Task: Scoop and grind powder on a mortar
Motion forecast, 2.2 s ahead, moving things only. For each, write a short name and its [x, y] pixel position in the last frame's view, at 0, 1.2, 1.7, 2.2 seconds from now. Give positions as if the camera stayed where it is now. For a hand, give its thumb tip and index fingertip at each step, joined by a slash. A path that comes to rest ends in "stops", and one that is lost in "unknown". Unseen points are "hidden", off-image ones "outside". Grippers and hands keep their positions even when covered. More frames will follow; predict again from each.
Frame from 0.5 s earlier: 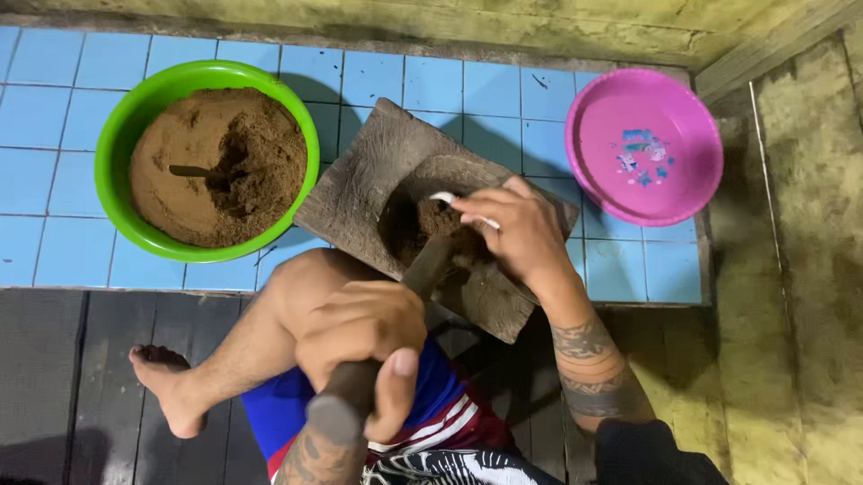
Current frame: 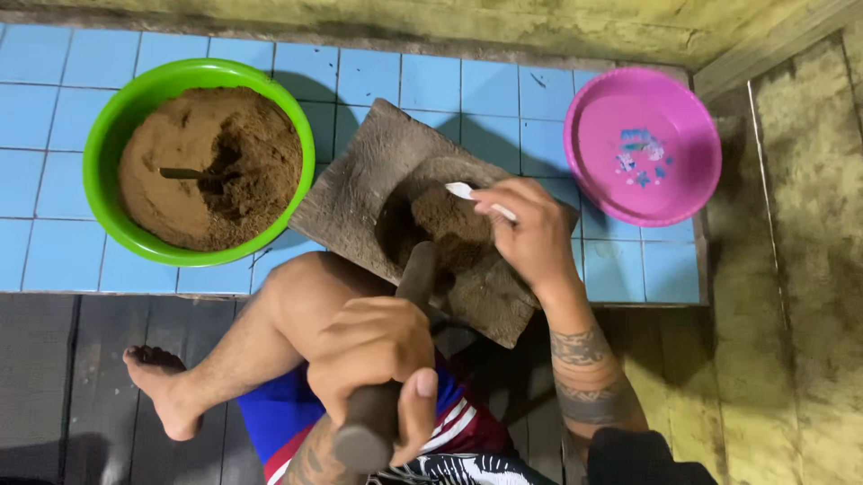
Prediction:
dark wooden pestle: [394, 348] [408, 297] [409, 299] [405, 318]
white plastic spoon: [483, 201] [470, 212] [477, 202] [461, 217]
left hand: [436, 363]/[415, 393] [441, 294]/[432, 319] [445, 299]/[431, 324] [441, 327]/[425, 351]
right hand: [493, 206]/[472, 198] [473, 221]/[462, 217] [476, 205]/[466, 206] [471, 228]/[446, 221]

